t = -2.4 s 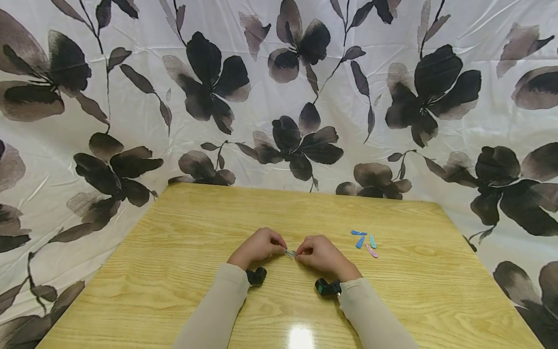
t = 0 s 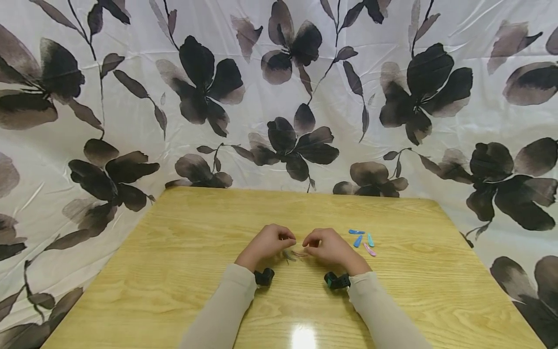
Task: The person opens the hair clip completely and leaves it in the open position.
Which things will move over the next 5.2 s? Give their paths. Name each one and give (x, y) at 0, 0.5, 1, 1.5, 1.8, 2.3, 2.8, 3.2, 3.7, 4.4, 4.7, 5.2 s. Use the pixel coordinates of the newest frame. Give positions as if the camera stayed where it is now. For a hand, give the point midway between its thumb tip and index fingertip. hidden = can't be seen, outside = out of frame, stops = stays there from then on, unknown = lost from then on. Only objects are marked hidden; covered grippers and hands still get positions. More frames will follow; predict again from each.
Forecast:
left hand: (288, 240) (302, 238) (315, 238) (325, 242) (330, 243) (333, 244) (339, 247) (342, 247) (344, 246) (342, 246) (340, 244) (335, 237)
right hand: (296, 246) (309, 237) (321, 232) (334, 227) (339, 226) (346, 230) (351, 232) stops

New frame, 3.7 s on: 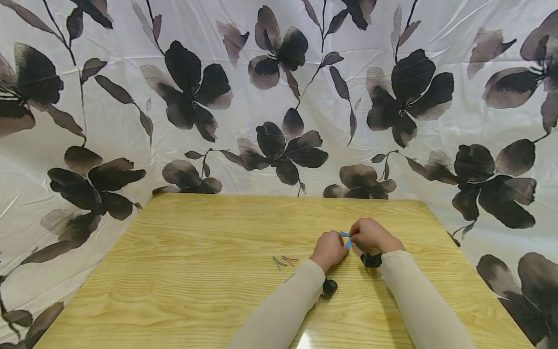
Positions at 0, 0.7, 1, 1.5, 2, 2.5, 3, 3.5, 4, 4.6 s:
blue hair clip: (349, 243) (348, 244) (347, 244) (343, 240) (339, 235) (333, 233) (323, 229) (312, 229) (303, 229) (295, 234)
left hand: (335, 249) (333, 249) (331, 247) (325, 240) (323, 233) (317, 231) (307, 227) (296, 227) (287, 228) (278, 234)
right hand: (342, 237) (344, 238) (344, 238) (340, 239) (337, 235) (331, 232) (321, 230) (310, 230) (301, 229) (292, 233)

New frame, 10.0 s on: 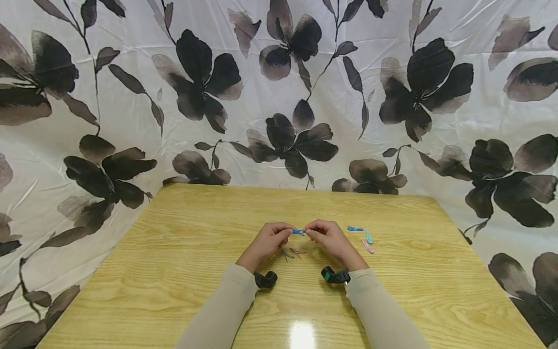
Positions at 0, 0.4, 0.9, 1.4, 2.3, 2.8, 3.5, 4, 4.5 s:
blue hair clip: (298, 232) (298, 232) (295, 233) (292, 234) (288, 239) (288, 242) stops
left hand: (287, 230) (287, 229) (283, 230) (278, 232) (275, 238) stops
right hand: (297, 230) (296, 230) (294, 231) (290, 231) (286, 236) stops

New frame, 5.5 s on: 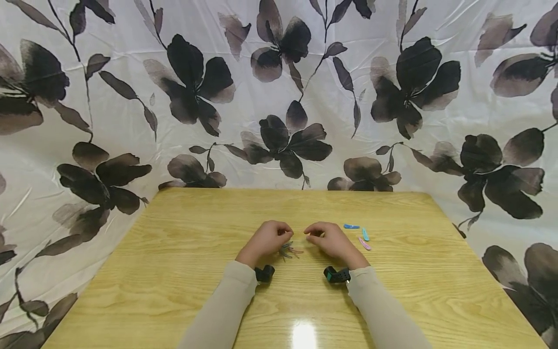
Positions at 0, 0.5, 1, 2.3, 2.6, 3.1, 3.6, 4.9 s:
left hand: (285, 232) (303, 231) (318, 229) (332, 234) (336, 233) (342, 235) (347, 236) (347, 238)
right hand: (297, 234) (311, 230) (325, 230) (353, 237) (356, 240) (358, 244) stops

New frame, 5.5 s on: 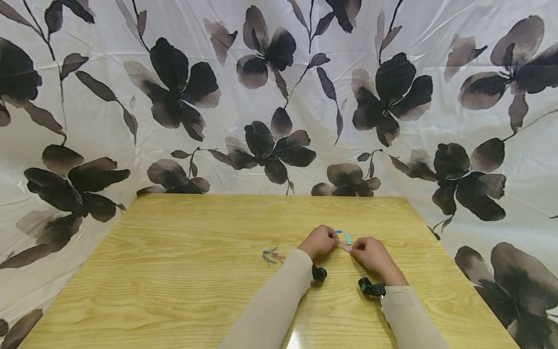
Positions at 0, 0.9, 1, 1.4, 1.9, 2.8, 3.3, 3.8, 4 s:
pink hair clip: (344, 247) (335, 232) (334, 231) (325, 227) (313, 226) (294, 229) (290, 231) stops
left hand: (330, 240) (321, 228) (319, 227) (310, 225) (298, 225) (282, 228) (276, 229) stops
right hand: (341, 249) (331, 235) (330, 233) (322, 227) (310, 227) (292, 228) (286, 230) stops

